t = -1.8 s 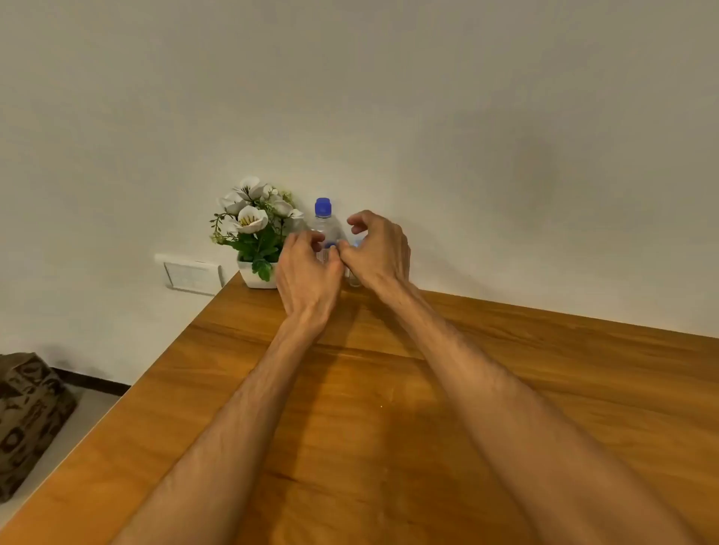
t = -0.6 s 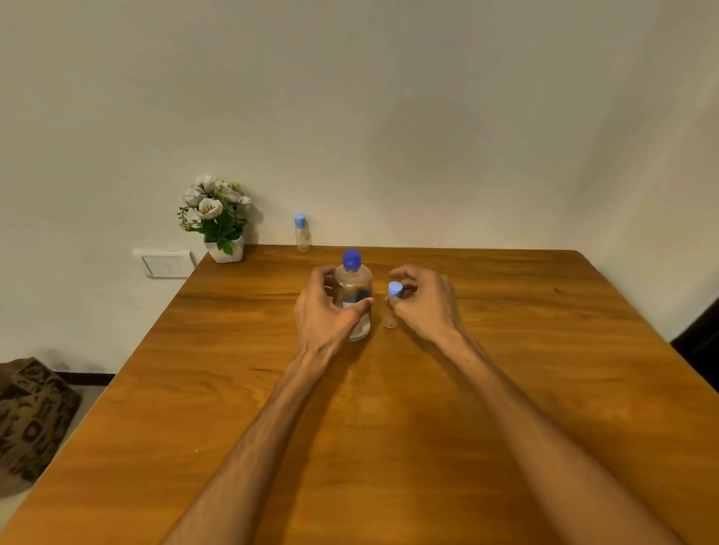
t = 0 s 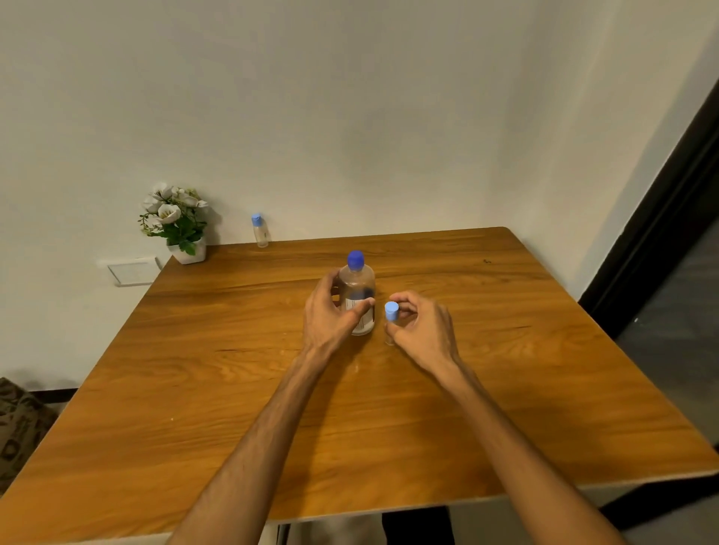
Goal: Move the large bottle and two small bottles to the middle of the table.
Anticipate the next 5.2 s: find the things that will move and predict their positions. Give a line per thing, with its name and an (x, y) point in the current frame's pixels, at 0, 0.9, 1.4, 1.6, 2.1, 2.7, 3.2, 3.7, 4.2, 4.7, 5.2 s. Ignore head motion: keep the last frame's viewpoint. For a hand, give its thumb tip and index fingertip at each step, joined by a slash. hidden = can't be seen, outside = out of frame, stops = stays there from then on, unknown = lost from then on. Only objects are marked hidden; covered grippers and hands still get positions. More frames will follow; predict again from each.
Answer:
large clear bottle with blue and white label: (357, 298) (391, 295) (390, 298) (390, 298) (390, 298) (390, 298) (390, 298) (390, 298) (390, 298) (389, 299) (409, 382)
small clear bottle: (391, 330) (387, 345) (386, 346) (386, 346) (386, 346) (386, 346) (386, 346) (361, 346) (322, 333) stops
small clear bottle: (261, 235) (261, 235) (261, 235) (261, 235) (261, 234) (272, 263) (321, 338) (299, 337) (282, 338) stops
dark blue bottle cap: (356, 260) (392, 262) (392, 262) (392, 262) (392, 262) (392, 262) (392, 262) (392, 262) (392, 262) (390, 263) (408, 327)
small light blue cap: (392, 309) (387, 326) (385, 326) (385, 326) (385, 326) (385, 326) (385, 326) (359, 327) (318, 313) stops
small light blue cap: (257, 220) (257, 220) (257, 220) (257, 220) (255, 219) (266, 244) (319, 317) (295, 316) (278, 316) stops
left hand: (373, 301)/(343, 270) (388, 309)/(366, 284) (303, 312)/(305, 302) (283, 292)/(284, 287) (258, 220)/(242, 210) (272, 254)/(264, 248) (321, 330)/(319, 314) (299, 330)/(293, 311) (293, 328)/(271, 301) (326, 305)/(325, 292) (425, 333)/(424, 333)
right hand: (387, 327)/(393, 296) (377, 357)/(390, 320) (389, 347)/(392, 337) (365, 340)/(365, 333) (276, 326)/(273, 319) (284, 321)/(281, 315) (374, 356)/(379, 348) (347, 347)/(361, 329) (334, 335)/(353, 316) (368, 316)/(404, 283) (391, 397)/(401, 339)

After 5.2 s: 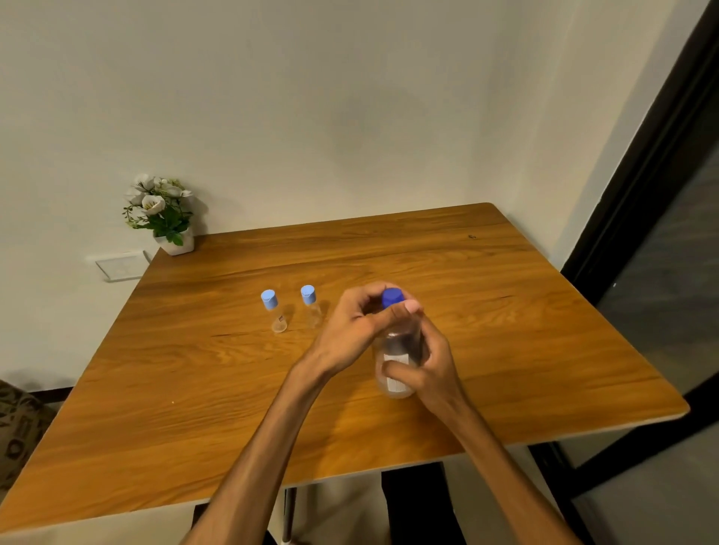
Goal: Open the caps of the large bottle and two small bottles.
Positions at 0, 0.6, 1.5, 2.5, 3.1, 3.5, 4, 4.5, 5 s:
large clear bottle with blue and white label: (398, 352) (408, 350) (408, 358) (441, 328) (434, 309) stops
small clear bottle: (313, 314) (313, 314) (313, 314) (313, 314) (313, 314) (318, 316) (325, 319) (340, 348) (363, 337)
dark blue bottle cap: (392, 298) (403, 308) (409, 315) (377, 285) (384, 307) stops
small light blue cap: (308, 293) (308, 293) (308, 293) (308, 293) (308, 293) (314, 295) (321, 298) (329, 323) (325, 299)
left hand: (409, 304)/(409, 304) (404, 318)/(419, 299) (420, 323)/(412, 308) (395, 290)/(376, 277) (400, 312)/(384, 306) (331, 291)/(328, 279) (321, 304)/(324, 284) (361, 310)/(344, 312) (335, 305)/(325, 294)
right hand: (381, 366)/(388, 312) (390, 365)/(392, 321) (391, 358)/(402, 315) (414, 327)/(449, 285) (410, 305)/(445, 266) (416, 335)/(424, 323) (316, 327)/(319, 303) (341, 354)/(341, 341) (348, 345)/(362, 326)

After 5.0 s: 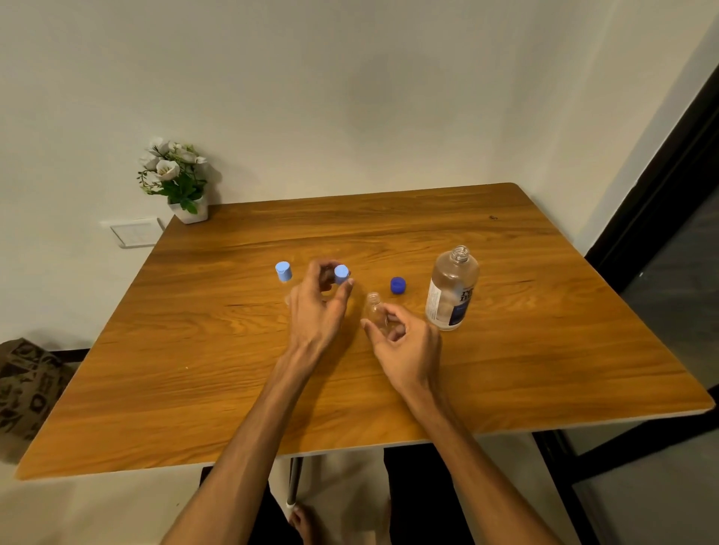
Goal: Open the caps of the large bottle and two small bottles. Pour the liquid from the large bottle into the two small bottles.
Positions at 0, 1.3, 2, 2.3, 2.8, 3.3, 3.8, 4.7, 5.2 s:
large clear bottle with blue and white label: (452, 290) (452, 290) (452, 290) (452, 290) (452, 290) (452, 290) (452, 290) (450, 286) (427, 281)
small clear bottle: (289, 293) (302, 309) (314, 338) (319, 333) (320, 330) (324, 330) (344, 321) (324, 324) (328, 304)
small light blue cap: (342, 273) (353, 298) stops
small light blue cap: (283, 271) (291, 283) (296, 312) (307, 308) (294, 278) (311, 300) (309, 310) stops
left hand: (351, 280)/(341, 269) (298, 288)/(292, 275) (333, 303)/(312, 296) (318, 313)/(317, 302) (307, 266)/(294, 283) (324, 304)/(313, 289) (353, 332)/(348, 309) (338, 326)/(324, 306) (345, 310)/(330, 290)
right hand: (363, 321)/(378, 303) (353, 346)/(357, 343) (310, 347)/(312, 339) (307, 339)/(320, 317) (312, 340)/(326, 327) (312, 340)/(330, 317) (343, 348)/(356, 318) (425, 303)/(463, 281) (415, 308)/(442, 254)

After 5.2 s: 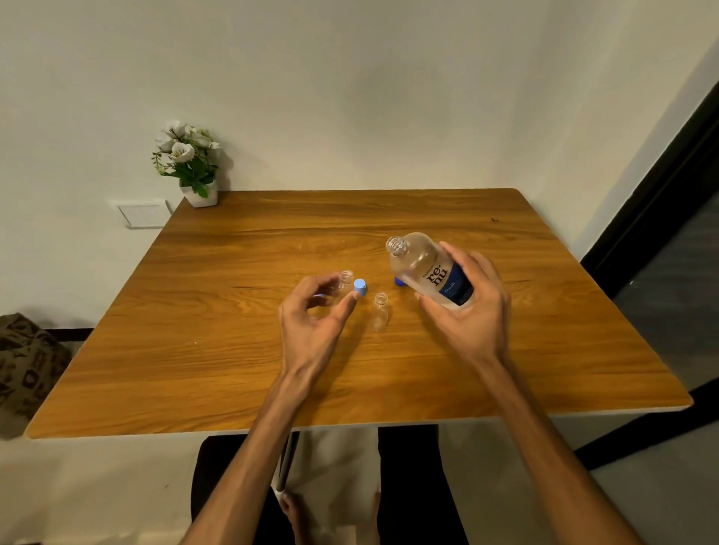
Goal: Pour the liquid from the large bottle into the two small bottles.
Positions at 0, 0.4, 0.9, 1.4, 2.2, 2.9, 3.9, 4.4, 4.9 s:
large clear bottle with blue and white label: (434, 271) (423, 243) (420, 229) (419, 225) (417, 221) (412, 219) stops
small clear bottle: (338, 288) (349, 273) (352, 265) (354, 267) (355, 267) (353, 268) (351, 271) stops
left hand: (355, 294)/(341, 274) (364, 280)/(350, 258) (367, 273)/(351, 250) (369, 273)/(351, 250) (368, 274)/(351, 252) (367, 275)/(348, 251) (364, 277)/(344, 254) stops
right hand: (420, 296)/(449, 247) (423, 271)/(434, 211) (429, 254)/(429, 195) (435, 243)/(427, 190) (439, 235)/(426, 184) (435, 231)/(420, 180) (435, 225)/(418, 175) stops

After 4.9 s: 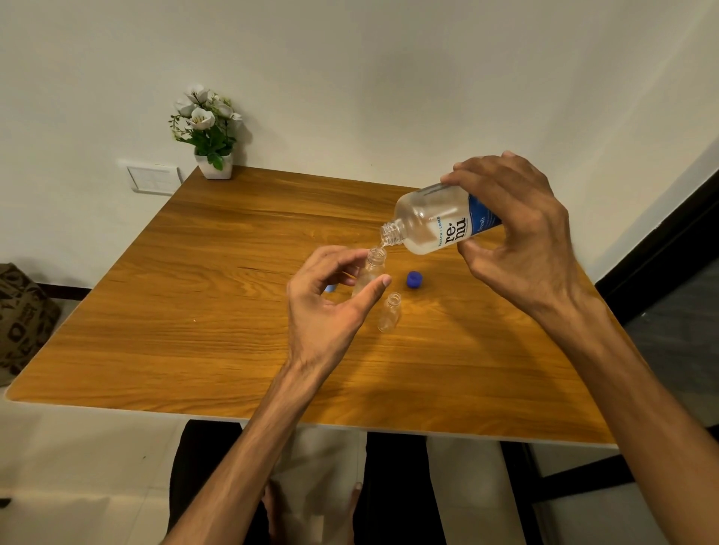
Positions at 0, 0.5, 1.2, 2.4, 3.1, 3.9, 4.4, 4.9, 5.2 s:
large clear bottle with blue and white label: (443, 217) (442, 217) (441, 216) (438, 221) (441, 241) (447, 293) (452, 293) (457, 296) (470, 292)
small clear bottle: (370, 272) (370, 273) (369, 272) (370, 273) (372, 274) (348, 295) stops
left hand: (384, 280)/(367, 252) (384, 281)/(367, 253) (382, 280)/(364, 252) (383, 281)/(366, 253) (386, 283)/(369, 256) (358, 299)/(345, 278) (352, 302)/(341, 283) (401, 321)/(379, 294) (407, 315)/(390, 294)
right hand: (466, 228)/(457, 174) (467, 227)/(458, 173) (465, 226)/(455, 173) (461, 231)/(451, 178) (455, 263)/(458, 204) (424, 313)/(460, 282) (429, 311)/(464, 283) (437, 316)/(474, 282) (464, 315)/(485, 269)

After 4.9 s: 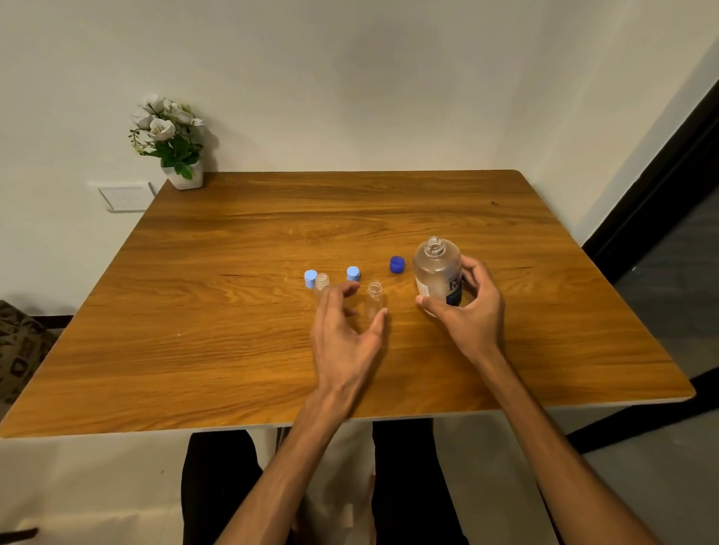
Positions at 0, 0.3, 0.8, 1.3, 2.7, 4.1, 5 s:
large clear bottle with blue and white label: (438, 276) (449, 270) (442, 223) (438, 211) (432, 206) (428, 204) (424, 200)
small clear bottle: (375, 301) (374, 301) (376, 270) (373, 269) (369, 269) stops
left hand: (383, 309)/(358, 285) (389, 302)/(370, 283) (396, 276)/(375, 249) (392, 275)/(370, 247) (388, 274)/(365, 247) stops
right hand: (420, 299)/(453, 259) (446, 294)/(462, 246) (459, 247)/(459, 186) (465, 227)/(457, 166) (463, 214)/(449, 156) (461, 206)/(444, 152) (461, 198)/(439, 148)

